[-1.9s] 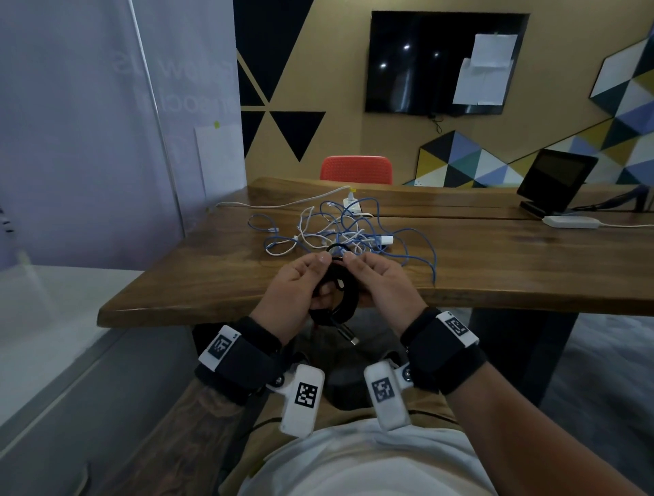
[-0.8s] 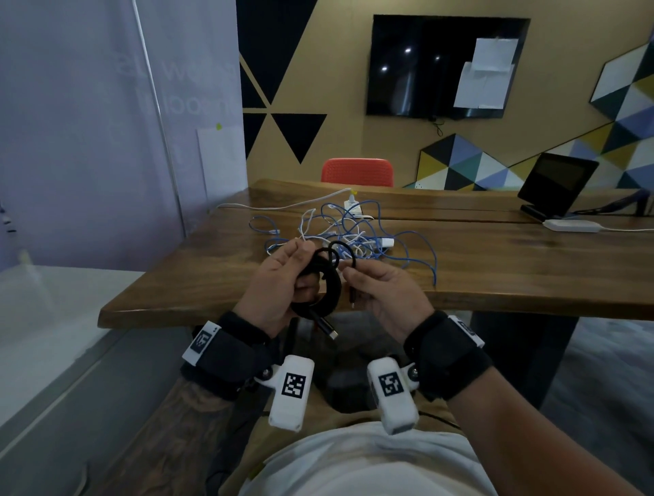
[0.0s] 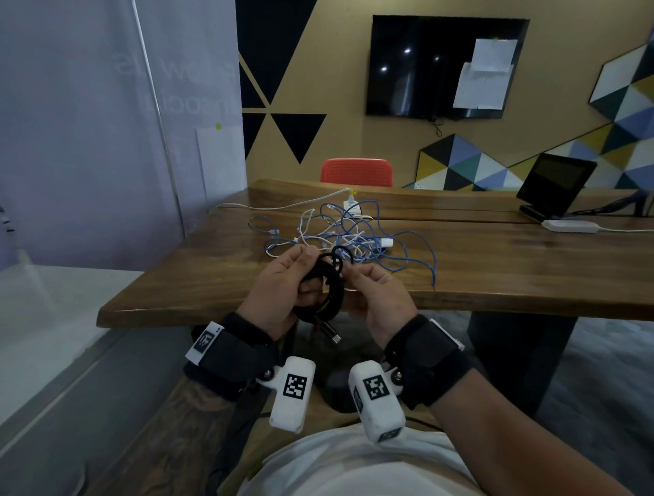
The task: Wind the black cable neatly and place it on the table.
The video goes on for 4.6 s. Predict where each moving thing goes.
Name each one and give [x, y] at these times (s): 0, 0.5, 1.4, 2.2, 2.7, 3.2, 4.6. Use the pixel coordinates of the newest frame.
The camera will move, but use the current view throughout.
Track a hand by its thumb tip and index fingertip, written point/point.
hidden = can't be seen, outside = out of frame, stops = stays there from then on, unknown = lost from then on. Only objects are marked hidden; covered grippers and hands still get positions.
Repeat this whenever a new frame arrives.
black cable: [324, 289] [318, 287] [322, 287] [323, 298] [322, 296] [325, 296] [354, 301]
left hand: [313, 249]/[323, 260] [308, 248]/[319, 255] [328, 252]/[330, 258] [337, 285]/[332, 267] [337, 287]/[332, 266] [336, 276]/[331, 268] [348, 274]/[350, 282]
right hand: [344, 265]/[349, 271] [337, 264]/[320, 276] [319, 281]/[326, 257] [339, 278]/[342, 270] [338, 281]/[342, 271] [341, 265]/[332, 256] [385, 226]/[375, 242]

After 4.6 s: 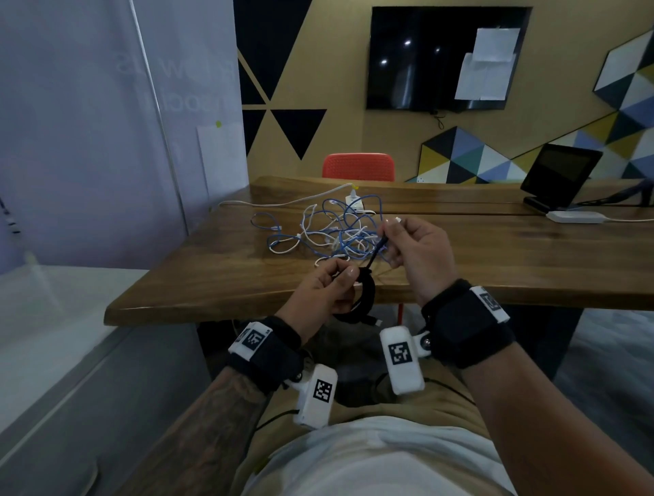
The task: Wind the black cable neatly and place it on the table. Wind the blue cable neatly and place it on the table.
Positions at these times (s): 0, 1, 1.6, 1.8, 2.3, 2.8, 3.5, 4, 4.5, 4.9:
black cable: [359, 296] [210, 256] [200, 247] stops
blue cable: [363, 231] [363, 231] [363, 231] [363, 231] [377, 233] [379, 109] [380, 70] outside [333, 180] [284, 287]
left hand: [352, 269]/[355, 277] [203, 243]/[199, 244] [187, 231]/[186, 229] [224, 201]/[222, 199] [353, 197]/[348, 197] [360, 193]/[360, 197] [310, 115]/[313, 122] [300, 78]/[308, 97] [292, 181]/[312, 192] [261, 242]/[273, 241]
right hand: [389, 220]/[379, 236] [220, 240]/[225, 244] [227, 244]/[227, 239] [254, 217]/[255, 217] [365, 198]/[371, 204] [388, 96]/[390, 110] [411, 45]/[425, 58] outside [339, 222]/[336, 211] [288, 311]/[284, 324]

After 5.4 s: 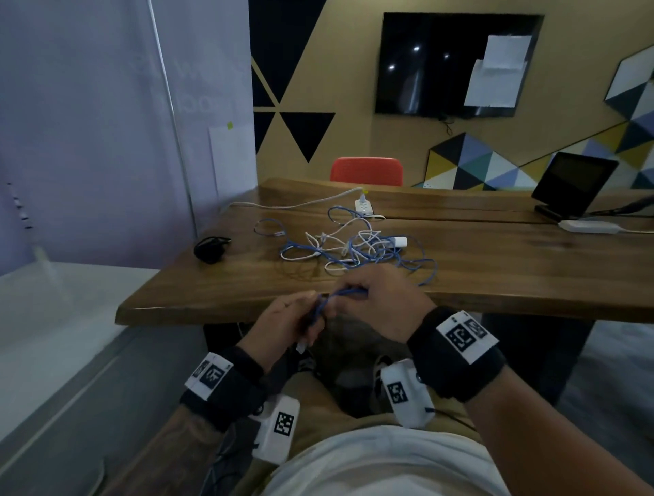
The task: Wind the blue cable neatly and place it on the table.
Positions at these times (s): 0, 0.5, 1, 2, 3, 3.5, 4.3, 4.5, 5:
blue cable: [333, 296] [314, 284] [336, 242] [376, 282] [322, 319] [340, 308] [343, 303] [344, 307] [376, 308]
left hand: [316, 295]/[330, 313] [298, 291]/[299, 314] [301, 283]/[306, 304] [315, 253]/[309, 277] [293, 273]/[303, 269] [329, 303]/[340, 311] [316, 272]/[325, 269] [318, 276]/[326, 270] [366, 298]/[378, 319]
right hand: [332, 300]/[335, 304] [317, 268]/[326, 272] [350, 197]/[332, 177] [378, 231]/[382, 251] [325, 344]/[323, 350] [350, 303]/[338, 298] [351, 338]/[348, 346] [350, 341]/[351, 351] [383, 300]/[381, 291]

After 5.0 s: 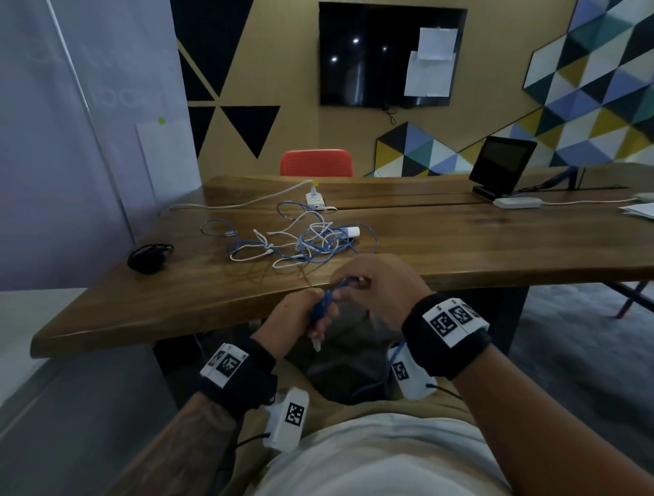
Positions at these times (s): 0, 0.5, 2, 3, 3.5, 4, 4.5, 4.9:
blue cable: [324, 302] [301, 296] [291, 296] [301, 293] [319, 299] [296, 283] [303, 284] [322, 303]
left hand: [319, 292]/[333, 312] [283, 267]/[291, 264] [286, 279]/[297, 275] [286, 273]/[300, 269] [315, 294]/[326, 309] [282, 267]/[297, 262] [308, 287]/[316, 289] [314, 283]/[316, 303]
right hand: [335, 291]/[332, 283] [314, 330]/[305, 322] [314, 326]/[303, 322] [323, 334]/[323, 343] [332, 294]/[326, 293] [324, 325]/[313, 326] [326, 316]/[315, 305] [329, 281]/[322, 285]

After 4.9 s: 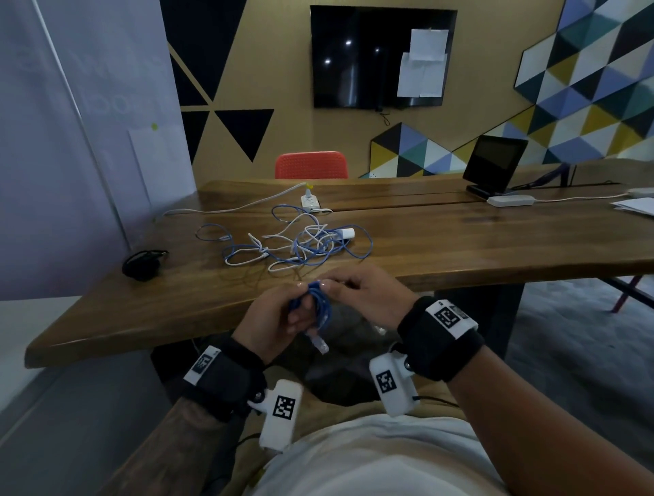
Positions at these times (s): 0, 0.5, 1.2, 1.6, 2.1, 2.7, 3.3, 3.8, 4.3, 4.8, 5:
blue cable: [316, 306] [306, 303] [318, 306] [316, 301] [316, 304] [320, 290] [317, 305] [318, 313] [316, 313] [310, 323] [317, 317]
left hand: [308, 286]/[309, 306] [297, 278]/[309, 298] [312, 291]/[323, 303] [302, 278]/[312, 294] [304, 276]/[309, 294] [303, 271]/[325, 274] [311, 279]/[325, 282] [315, 282]/[323, 290] [312, 284]/[326, 291] [316, 296]/[323, 303] [318, 289]/[319, 296]
right hand: [322, 283]/[316, 288] [314, 287]/[315, 299] [324, 297]/[310, 288] [326, 294]/[319, 293] [343, 273]/[340, 272] [303, 315]/[311, 271] [310, 288]/[314, 279] [310, 291]/[323, 285] [323, 280]/[318, 273] [316, 291]/[314, 286] [315, 289]/[317, 279]

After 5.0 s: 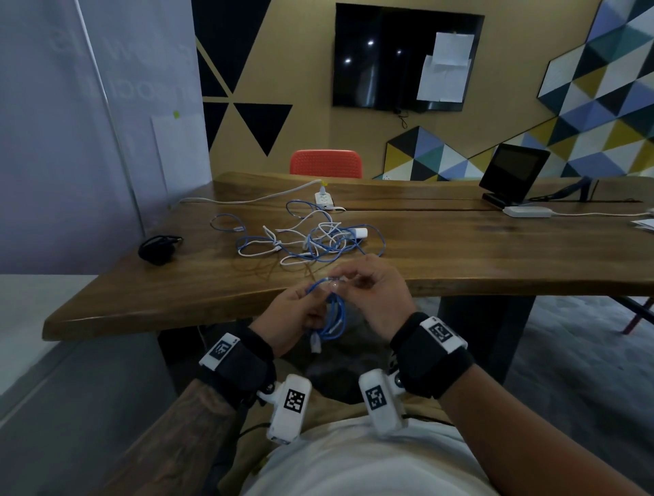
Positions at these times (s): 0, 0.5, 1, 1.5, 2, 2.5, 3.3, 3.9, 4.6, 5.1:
blue cable: [329, 313] [329, 313] [334, 314] [332, 322] [335, 302] [328, 292] [326, 294] [317, 287] stops
left hand: [331, 285]/[332, 292] [329, 288]/[329, 291] [333, 294]/[335, 295] [342, 297]/[341, 305] [335, 285]/[341, 292] [320, 268]/[336, 271] [327, 261]/[336, 273] [306, 256]/[327, 270] [321, 267]/[327, 268] [319, 275]/[320, 271]
right hand: [329, 284]/[331, 275] [338, 269]/[331, 281] [347, 269]/[345, 281] [339, 281]/[335, 285] [383, 226]/[381, 230] [343, 284]/[339, 276] [340, 265]/[317, 280] [338, 268]/[332, 275] [332, 265]/[323, 285] [325, 308]/[322, 287]

